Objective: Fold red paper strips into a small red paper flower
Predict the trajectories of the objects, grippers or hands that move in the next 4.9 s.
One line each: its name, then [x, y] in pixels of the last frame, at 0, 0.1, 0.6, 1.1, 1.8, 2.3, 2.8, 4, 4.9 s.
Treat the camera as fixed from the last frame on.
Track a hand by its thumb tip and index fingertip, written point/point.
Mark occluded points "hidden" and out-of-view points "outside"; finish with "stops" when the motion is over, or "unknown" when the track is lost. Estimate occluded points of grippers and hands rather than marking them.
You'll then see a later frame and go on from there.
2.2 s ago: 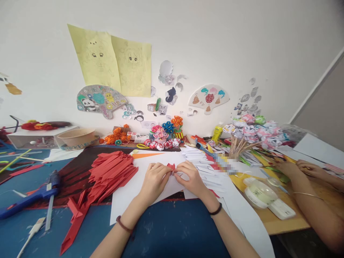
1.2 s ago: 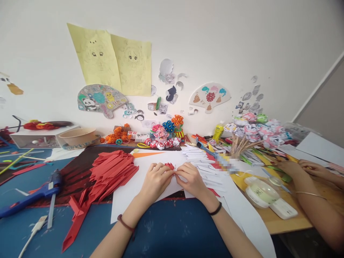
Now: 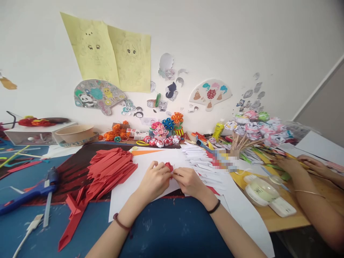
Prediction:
left hand: [168, 176]/[170, 179] [168, 176]/[170, 179] [169, 179]/[171, 182] [170, 177]/[172, 178] [171, 175]/[171, 178] [172, 174]/[173, 175] [169, 173]/[169, 174] [173, 176]/[172, 180] [173, 172]/[175, 173]
right hand: [177, 177]/[172, 180] [177, 176]/[172, 180] [178, 178]/[170, 180] [178, 175]/[171, 178] [179, 175]/[174, 178] [180, 174]/[175, 175] [177, 173]/[174, 174] [179, 173]/[174, 178] [182, 168]/[178, 172]

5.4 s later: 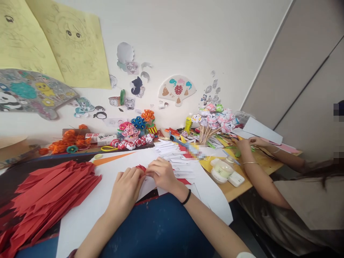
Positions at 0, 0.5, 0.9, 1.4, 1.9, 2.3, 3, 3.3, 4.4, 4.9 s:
small red paper flower: [141, 169] [140, 172] [139, 171] [135, 174] [135, 176] [135, 177] [140, 174] [141, 176] stops
left hand: [143, 175]/[142, 178] [141, 174]/[140, 177] [138, 172]/[137, 174] [133, 170]/[133, 175] [135, 171]/[135, 177] [133, 172]/[134, 177] [137, 180]/[135, 170] [141, 181]/[136, 178] [140, 179]/[140, 173] [142, 179]/[141, 178]
right hand: [148, 170]/[147, 173] [141, 177]/[148, 179] [142, 176]/[147, 181] [142, 179]/[145, 184] [141, 179]/[144, 184] [143, 182]/[144, 187] [147, 172]/[146, 177] [148, 170]/[145, 168] [143, 181]/[143, 168] [141, 181]/[144, 174]

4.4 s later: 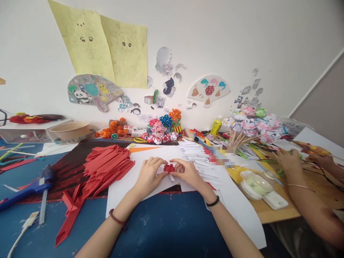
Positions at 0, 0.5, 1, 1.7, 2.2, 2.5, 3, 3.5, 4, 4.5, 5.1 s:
left hand: [168, 171]/[168, 166] [169, 172]/[169, 170] [167, 171]/[168, 171] [170, 172]/[169, 170] [170, 172]/[171, 172] [171, 173]/[169, 172] [171, 173]/[171, 174] [171, 171]/[169, 166] [171, 170]/[169, 168] [168, 168]/[167, 170] [168, 167]/[167, 171]
right hand: [170, 173]/[170, 162] [169, 173]/[171, 167] [169, 174]/[169, 168] [169, 174]/[171, 174] [172, 172]/[174, 173] [171, 176]/[172, 174] [173, 172]/[174, 172] [175, 164]/[174, 162] [174, 172]/[174, 170] [173, 172]/[174, 172] [171, 172]/[174, 176]

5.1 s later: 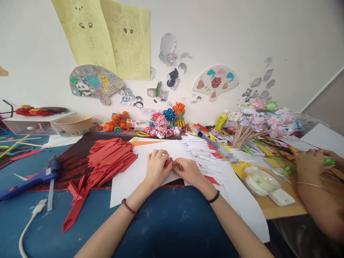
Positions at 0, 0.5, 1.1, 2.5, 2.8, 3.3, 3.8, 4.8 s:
left hand: [171, 161]/[169, 165] [169, 161]/[170, 165] [168, 160]/[169, 165] [167, 159]/[168, 164] [169, 161]/[168, 155] [173, 169]/[172, 161] [173, 170]/[170, 165] [172, 169]/[166, 168]
right hand: [173, 166]/[177, 170] [175, 168]/[177, 172] [175, 169]/[177, 173] [172, 171]/[176, 176] [179, 166]/[175, 166] [172, 167]/[171, 160] [172, 169]/[170, 162] [173, 168]/[173, 158]

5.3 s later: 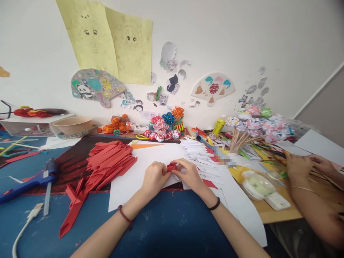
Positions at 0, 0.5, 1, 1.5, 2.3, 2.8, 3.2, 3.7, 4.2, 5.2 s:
left hand: [169, 171]/[166, 175] [165, 171]/[165, 169] [165, 163]/[167, 164] [167, 164]/[168, 163] [170, 166]/[169, 163] [169, 165]/[167, 166] [169, 164]/[168, 161] [164, 165]/[171, 162] [167, 164]/[172, 163] [173, 168]/[174, 168]
right hand: [172, 170]/[171, 163] [175, 169]/[174, 157] [177, 168]/[176, 159] [180, 168]/[177, 160] [181, 165]/[181, 164] [181, 166]/[180, 165] [178, 168]/[178, 160] [178, 173]/[178, 159] [179, 167]/[183, 159] [176, 173]/[176, 178]

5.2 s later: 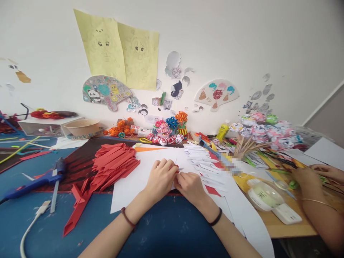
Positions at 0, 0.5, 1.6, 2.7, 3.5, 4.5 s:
small red paper flower: [176, 169] [177, 165] [176, 165] [177, 162] [174, 165] [173, 170]
left hand: [176, 172]/[177, 172] [174, 168]/[176, 168] [175, 170]/[175, 169] [175, 167]/[173, 167] [175, 168]/[174, 162] [175, 177]/[173, 166]
right hand: [178, 177]/[178, 182] [177, 173]/[176, 178] [176, 173]/[179, 177] [177, 172]/[179, 177] [177, 172]/[179, 160] [177, 173]/[176, 166]

